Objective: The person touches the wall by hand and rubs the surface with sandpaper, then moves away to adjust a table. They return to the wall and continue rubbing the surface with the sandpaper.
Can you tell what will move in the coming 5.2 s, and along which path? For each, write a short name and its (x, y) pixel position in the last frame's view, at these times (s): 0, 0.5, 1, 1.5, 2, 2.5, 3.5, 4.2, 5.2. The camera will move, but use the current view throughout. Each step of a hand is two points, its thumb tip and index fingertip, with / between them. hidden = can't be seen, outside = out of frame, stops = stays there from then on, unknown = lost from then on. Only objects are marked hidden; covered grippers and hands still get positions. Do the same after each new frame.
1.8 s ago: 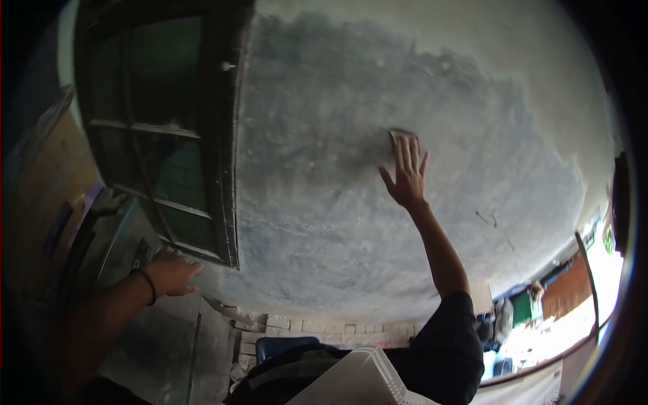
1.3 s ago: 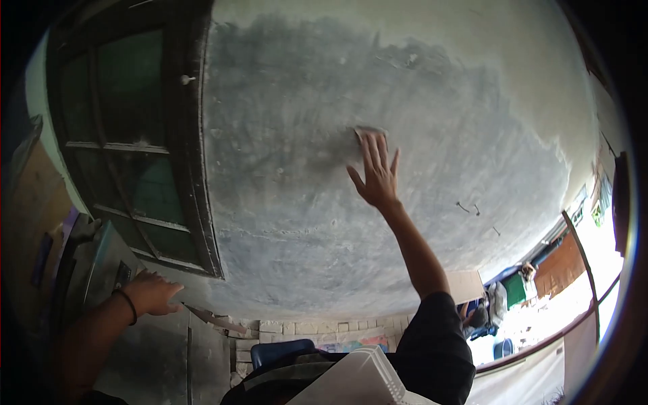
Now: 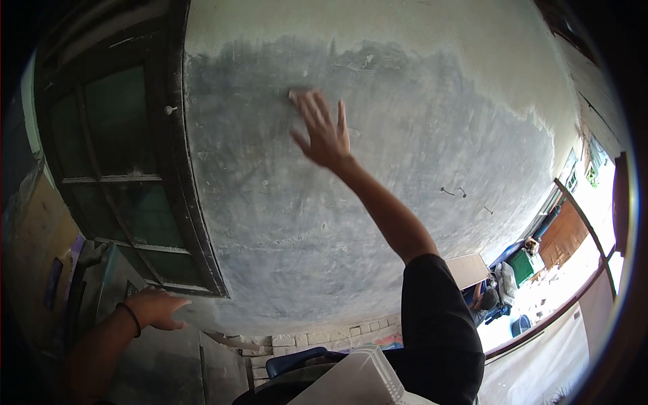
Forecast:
small piece of sandpaper: (302, 98) (283, 143) (280, 180) (258, 181) (251, 160) (236, 93) (201, 96) (203, 63) (226, 88)
left hand: (185, 328)/(183, 301) (183, 323)/(179, 298) (181, 320)/(174, 302) (180, 317)/(172, 300) (177, 315)/(169, 300) (174, 312)/(163, 298) (181, 315)/(174, 298) stops
right hand: (290, 135)/(300, 97) (288, 173)/(282, 140) (286, 207)/(277, 179) (271, 211)/(260, 182) (263, 196)/(250, 166) (236, 137)/(226, 101) (211, 136)/(197, 104) (206, 108)/(195, 73) (242, 121)/(225, 88)

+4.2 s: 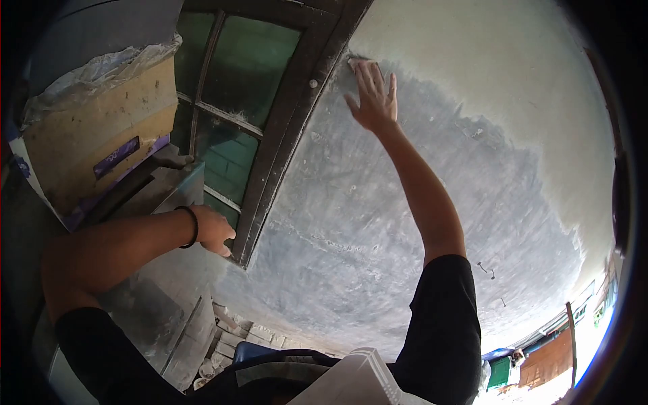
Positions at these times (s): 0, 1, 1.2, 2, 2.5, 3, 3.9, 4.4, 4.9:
small piece of sandpaper: (361, 65) (371, 95) (409, 94) (438, 212) (472, 207) (478, 209) (470, 194) (466, 160) (464, 141)
left hand: (227, 258)/(228, 237) (226, 259)/(227, 241) (226, 258)/(226, 242) (221, 259)/(220, 240) (226, 261)/(226, 242) (220, 260)/(222, 241) (217, 264)/(222, 243) (220, 266)/(223, 249) (214, 259)/(226, 253)
right hand: (344, 101)/(352, 68) (369, 128)/(371, 96) (389, 128)/(404, 98) (416, 218)/(438, 206) (453, 210)/(475, 203) (461, 208)/(484, 203) (445, 206)/(472, 192) (464, 160)/(466, 156) (458, 149)/(459, 139)

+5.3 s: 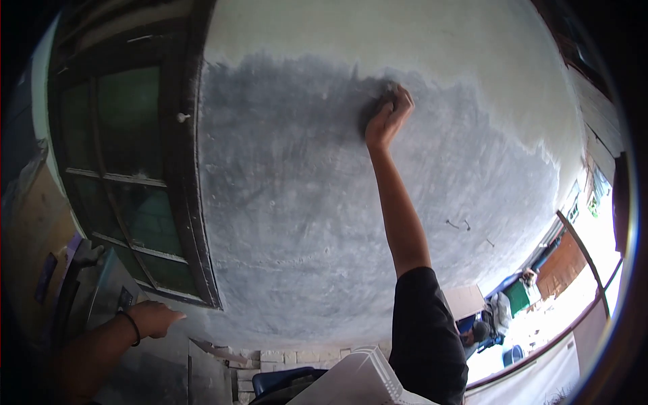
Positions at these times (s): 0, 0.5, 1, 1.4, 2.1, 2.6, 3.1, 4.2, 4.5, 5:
small piece of sandpaper: (388, 94) (372, 90) hidden hidden (364, 69) hidden hidden hidden hidden hidden
left hand: (162, 328)/(180, 318) (157, 326)/(177, 310) (166, 336)/(177, 318) (170, 336)/(169, 317) (170, 339)/(168, 319) stops
right hand: (391, 101)/(396, 88) (378, 87)/(379, 67) (357, 21)/(382, 3) (344, 33)/(364, 12) (352, 17)/(369, 1) (326, 32)/(342, 8) (322, 29)/(344, 5) (314, 39)/(322, 11) stops

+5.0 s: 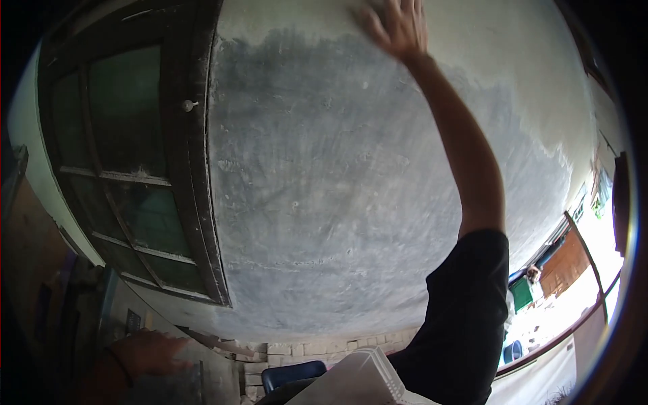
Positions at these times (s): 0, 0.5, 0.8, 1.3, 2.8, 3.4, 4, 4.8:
right hand: (361, 15)/outside (373, 6)/outside (373, 11)/outside outside unknown

